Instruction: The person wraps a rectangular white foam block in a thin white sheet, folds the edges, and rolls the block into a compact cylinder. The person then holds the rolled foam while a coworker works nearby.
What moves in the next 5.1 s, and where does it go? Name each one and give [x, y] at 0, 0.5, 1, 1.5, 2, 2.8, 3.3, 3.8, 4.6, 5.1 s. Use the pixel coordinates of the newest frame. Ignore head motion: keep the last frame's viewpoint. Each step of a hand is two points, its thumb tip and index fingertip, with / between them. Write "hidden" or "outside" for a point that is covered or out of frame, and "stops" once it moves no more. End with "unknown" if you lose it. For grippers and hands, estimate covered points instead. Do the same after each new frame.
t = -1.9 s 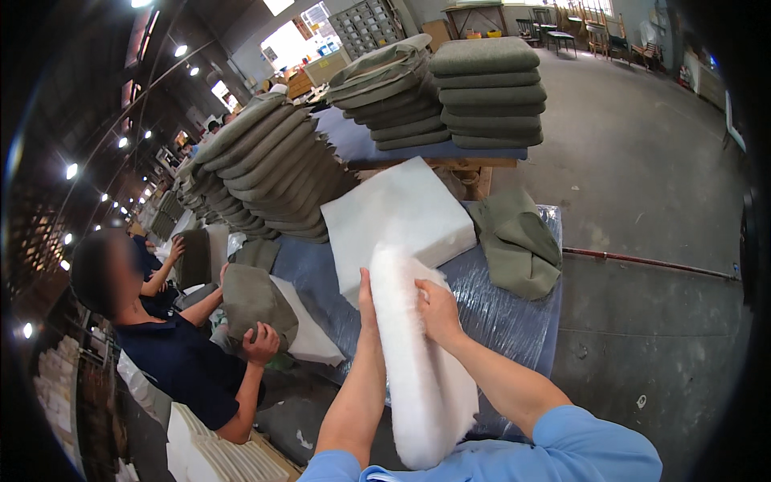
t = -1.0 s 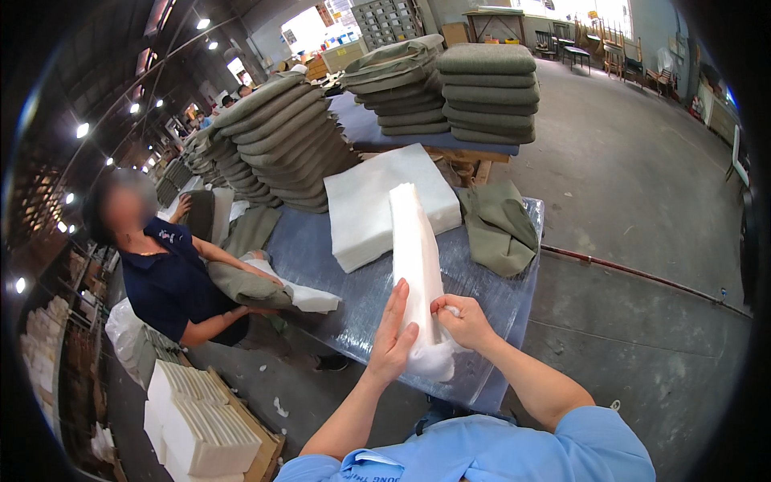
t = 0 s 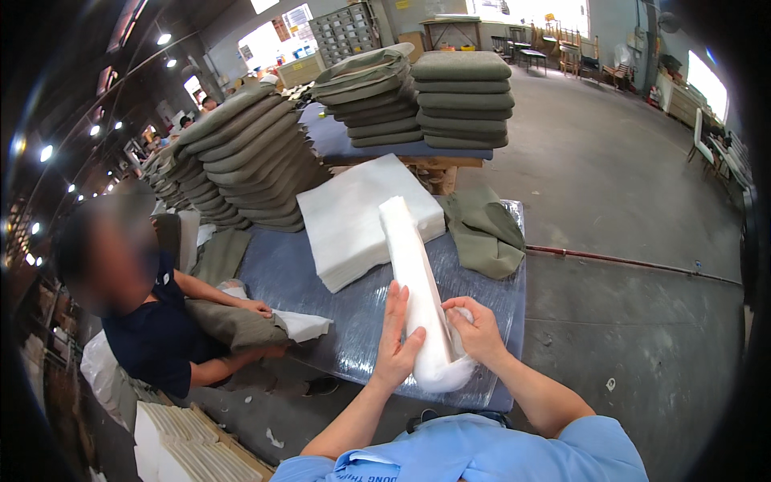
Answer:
white foam block wrapped in batting: [417, 292] [429, 295] [426, 292] [418, 295] [414, 296] [402, 296] [395, 296] [403, 294] [392, 297] [389, 295]
small tuft of white batting: [463, 316] [472, 322] [455, 335] [468, 320] [471, 321] [449, 325] [470, 340] [446, 371] [450, 354] [440, 355]
left hand: [420, 330]/[409, 289] [438, 312]/[457, 294] [445, 315]/[450, 312] [442, 307]/[442, 305] [421, 303]/[421, 276] [420, 366]/[420, 331] [407, 363]/[414, 333] [417, 364]/[423, 335] [430, 375]/[417, 335] [431, 377]/[413, 333]
right hand: [449, 311]/[447, 314] [451, 326]/[461, 320] [438, 342]/[457, 335] [448, 324]/[453, 327] [451, 324]/[458, 328] [430, 326]/[435, 331] [450, 339]/[445, 325] [432, 385]/[445, 360] [433, 360]/[435, 347] [428, 364]/[424, 352]

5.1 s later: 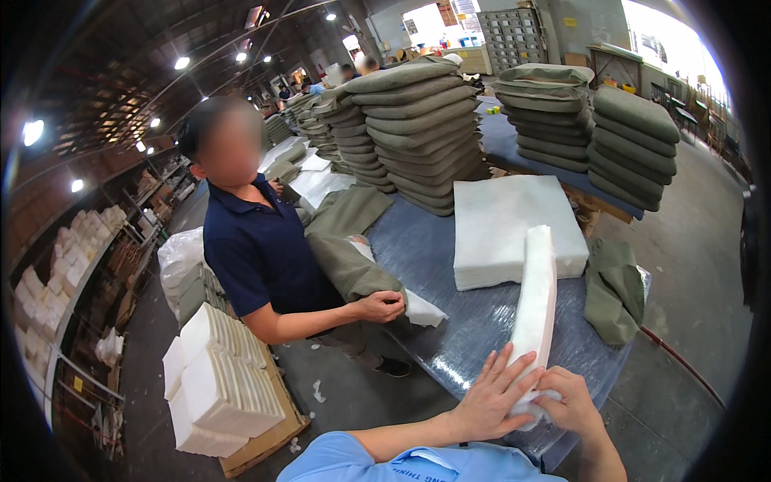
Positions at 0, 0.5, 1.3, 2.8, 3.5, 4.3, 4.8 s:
small tuft of white batting: [548, 399] [544, 393] [556, 398] [530, 407] [549, 368] [542, 399] [557, 383]
left hand: [530, 416]/[540, 369] [531, 404]/[535, 369] [523, 401]/[532, 367] [512, 399]/[520, 369] [509, 392]/[506, 348] [510, 393]/[541, 349] [536, 382]/[532, 378]
right hand: [534, 403]/[537, 389] [534, 388]/[536, 382] [545, 393]/[547, 379] [517, 411]/[522, 395] [537, 363]/[536, 362] [527, 395]/[533, 393] [546, 373]/[540, 381]

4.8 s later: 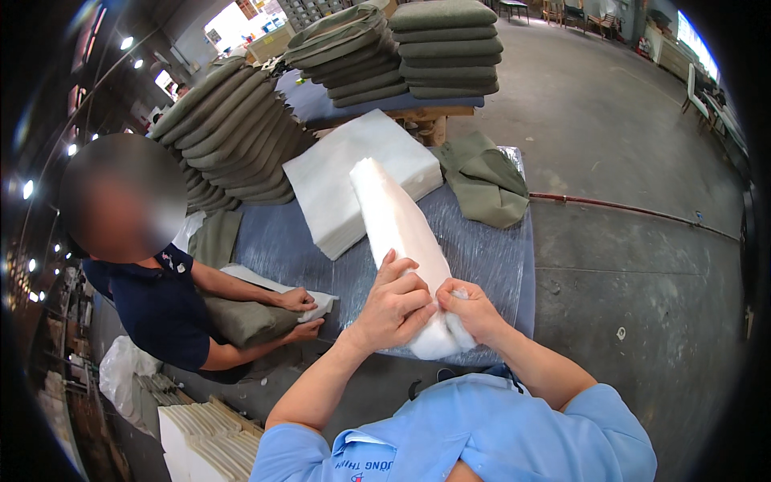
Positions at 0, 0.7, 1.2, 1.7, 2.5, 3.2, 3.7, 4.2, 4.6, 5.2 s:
white foam block wrapped in batting: [407, 255] [396, 261] [397, 257] [401, 264] [393, 266] [392, 262] [407, 254] [423, 251] [419, 252] [426, 252]
small tuft of white batting: [458, 296] [444, 317] hidden hidden [406, 295] [415, 277] [441, 258] [437, 202] [430, 218] [431, 200]
left hand: [431, 310]/[425, 308] [385, 324]/[368, 291] [414, 319]/[407, 283] [404, 326]/[397, 292] [391, 330]/[364, 292] [397, 330]/[379, 292] [435, 322]/[416, 281] [383, 208]/[371, 190] [399, 181]/[372, 160] [393, 160]/[391, 160]
right hand: [439, 294]/[439, 304] [425, 319]/[430, 325] [413, 303]/[426, 309] [447, 278]/[448, 283] [406, 301]/[403, 285] [417, 276]/[414, 259] [436, 255]/[436, 254] [431, 197]/[423, 203] [403, 179]/[415, 197] [409, 162]/[407, 177]

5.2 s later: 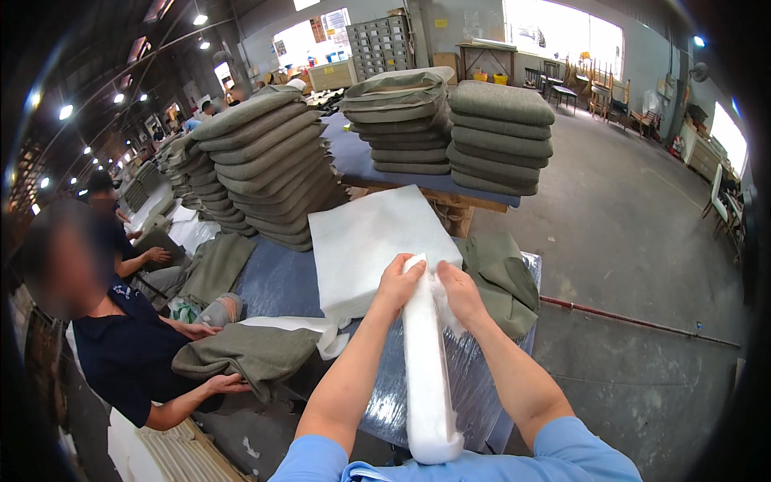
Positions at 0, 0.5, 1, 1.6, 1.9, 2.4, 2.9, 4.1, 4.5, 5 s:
small tuft of white batting: [447, 311] [450, 314] [456, 334] [454, 328] [446, 338] [462, 384] [458, 346] [435, 368] [439, 353] [449, 349]
left hand: [421, 261]/[419, 258] [425, 257]/[422, 263] [410, 298]/[403, 275] [417, 343]/[408, 306] [416, 352]/[406, 313] [418, 402]/[425, 390] [424, 360]/[433, 351] [416, 383]/[411, 336] [414, 381]/[406, 321] [410, 345]/[434, 312]
right hand: [436, 268]/[429, 281] [441, 275]/[438, 286] [448, 305]/[445, 306] [445, 316]/[443, 314] [440, 337]/[442, 330] [456, 381]/[455, 375] [450, 349]/[448, 339] [428, 352]/[430, 360] [424, 352]/[425, 364] [438, 344]/[429, 359]

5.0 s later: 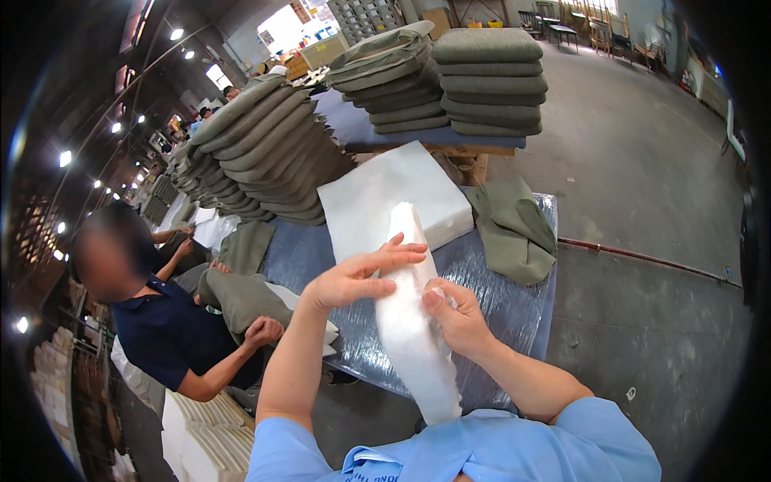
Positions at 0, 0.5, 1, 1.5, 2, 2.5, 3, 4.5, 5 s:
white foam block wrapped in batting: [414, 316] [433, 313] [438, 313] [426, 311] [418, 303] [409, 313] [416, 308] [412, 303] [398, 307]
small tuft of white batting: [441, 298] [470, 283] [465, 291] [461, 293] [445, 292] [439, 290] [429, 296] hidden hidden
left hand: [395, 296]/[422, 261] [423, 295]/[445, 279] [439, 288]/[447, 286] [440, 283]/[437, 285] [429, 330]/[412, 280] [397, 331]/[399, 286] [402, 333]/[387, 267] [405, 357]/[389, 314] [383, 332]/[372, 306]
right hand: [427, 293]/[422, 309] [446, 287]/[458, 279] [449, 294]/[457, 288] [442, 293]/[449, 303] [430, 290]/[434, 301] [429, 288]/[427, 289] [415, 299]/[412, 288] [425, 334]/[425, 330] [403, 315]/[410, 314]

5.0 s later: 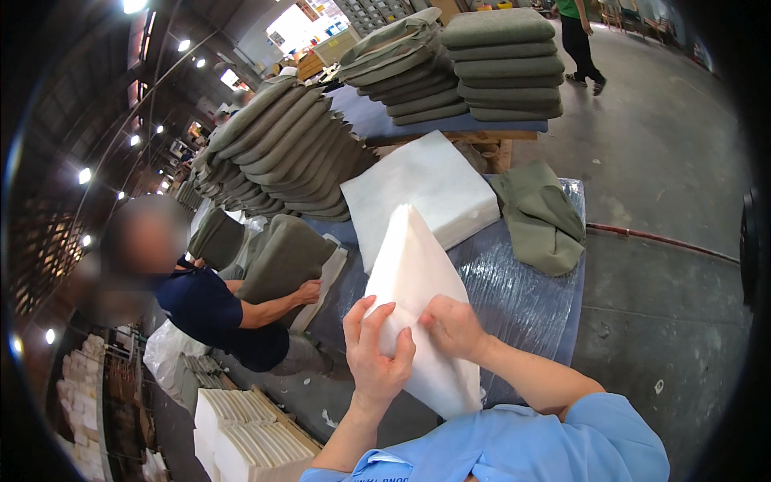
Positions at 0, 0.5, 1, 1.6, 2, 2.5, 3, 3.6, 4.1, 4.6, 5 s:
white foam block wrapped in batting: [419, 307] [420, 307] [410, 308] [414, 321] [439, 343] [432, 344] [431, 345] [434, 343] [433, 346] stops
small tuft of white batting: hidden hidden [456, 319] [451, 307] [448, 301] hidden hidden hidden hidden hidden hidden
left hand: [403, 335]/[391, 309] [401, 339]/[388, 302] [352, 325]/[346, 296] [380, 277]/[410, 271] [381, 279]/[407, 274] [400, 248]/[400, 242] [409, 248]/[408, 242] [402, 253]/[402, 241] [405, 262]/[397, 244] [403, 271]/[394, 245] [398, 273]/[389, 248]
right hand: [426, 315]/[434, 313] [408, 313]/[403, 301] [450, 324]/[441, 310] [430, 285]/[426, 269] [442, 306]/[438, 291] [423, 240]/[421, 259] [428, 263]/[432, 271] [424, 255]/[423, 262] [430, 272]/[433, 274] [443, 286]/[447, 290] [429, 279]/[433, 280]

